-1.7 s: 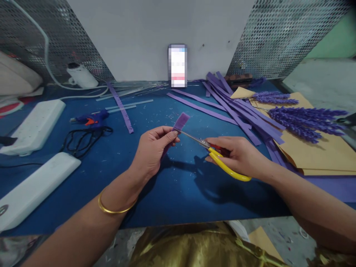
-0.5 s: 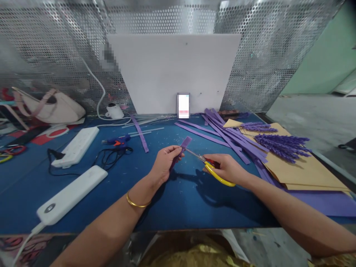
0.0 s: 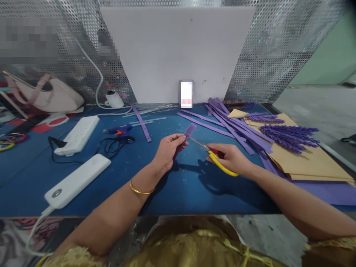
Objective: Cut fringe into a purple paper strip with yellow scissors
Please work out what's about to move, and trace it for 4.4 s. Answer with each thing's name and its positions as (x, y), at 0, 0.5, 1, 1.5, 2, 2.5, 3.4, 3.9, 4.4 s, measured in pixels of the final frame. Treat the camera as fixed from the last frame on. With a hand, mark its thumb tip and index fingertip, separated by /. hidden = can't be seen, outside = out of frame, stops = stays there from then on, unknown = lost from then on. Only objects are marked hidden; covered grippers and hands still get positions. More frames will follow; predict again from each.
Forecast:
right hand: (206, 159)/(206, 154) (206, 160)/(204, 154) (208, 160)/(204, 154) (207, 161)/(203, 153) (209, 163)/(209, 161) (207, 161)/(205, 155) stops

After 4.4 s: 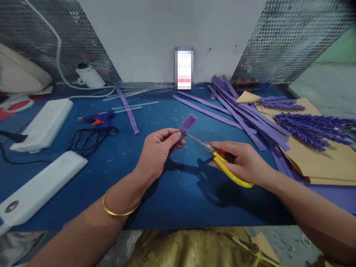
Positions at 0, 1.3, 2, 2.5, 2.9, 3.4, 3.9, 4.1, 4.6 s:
right hand: (210, 163)/(207, 153) (209, 163)/(207, 155) (212, 165)/(212, 163) (210, 164)/(205, 151) (209, 165)/(206, 151) (212, 165)/(208, 154) stops

